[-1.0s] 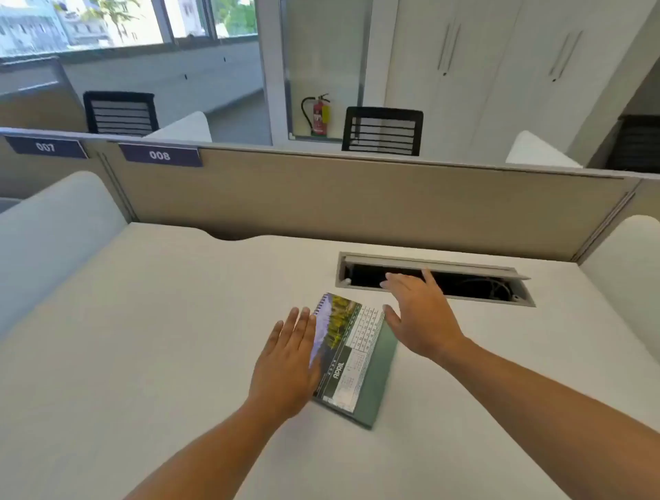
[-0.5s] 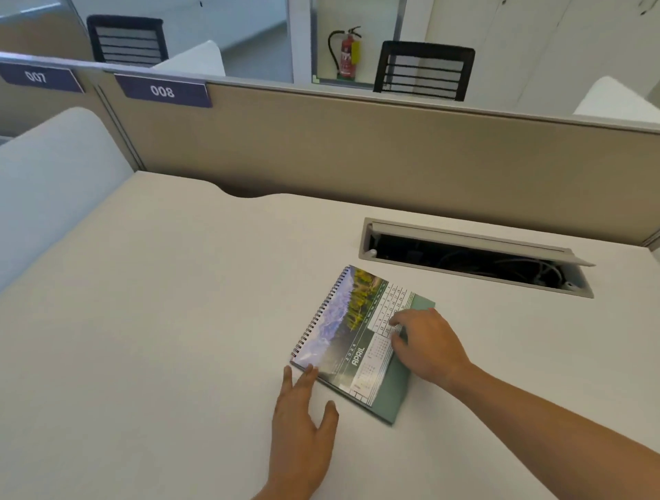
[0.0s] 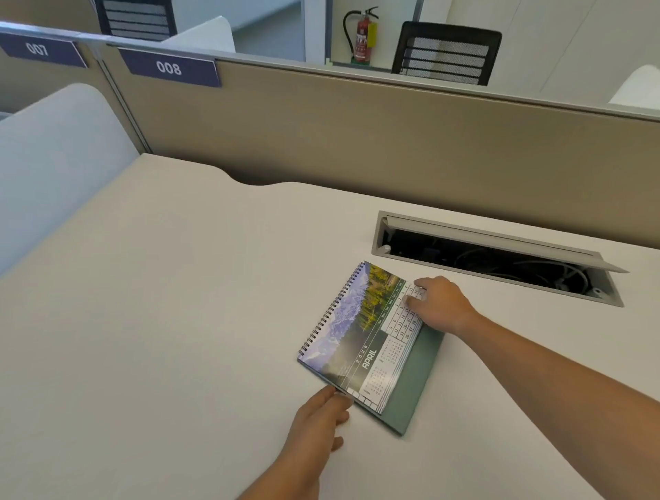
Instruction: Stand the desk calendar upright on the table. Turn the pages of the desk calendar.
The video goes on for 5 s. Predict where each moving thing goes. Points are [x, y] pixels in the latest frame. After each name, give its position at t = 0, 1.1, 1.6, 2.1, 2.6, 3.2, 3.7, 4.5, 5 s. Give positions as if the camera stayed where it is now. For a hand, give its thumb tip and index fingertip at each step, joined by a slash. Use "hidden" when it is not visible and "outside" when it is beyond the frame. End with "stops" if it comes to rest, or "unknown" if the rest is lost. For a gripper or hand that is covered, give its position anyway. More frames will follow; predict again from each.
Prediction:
spiral-bound desk calendar: [371, 344] [311, 221] [304, 229] [305, 233] [306, 239] [299, 224] [302, 224] [307, 235] [300, 227]
left hand: [355, 398]/[352, 390] [277, 253]/[262, 239] [272, 264]/[252, 249] [275, 285]/[251, 267] [265, 293]/[265, 282] [230, 199]/[252, 179] [245, 203]/[230, 190] [265, 280]/[263, 273] [206, 218]/[258, 207]
right hand: [404, 297]/[416, 282] [390, 186]/[356, 210] [374, 199]/[345, 209] [358, 249]/[356, 232] [371, 240]/[368, 242] [434, 197]/[386, 212] [380, 217]/[370, 218] [383, 229]/[371, 240] [433, 224]/[397, 239]

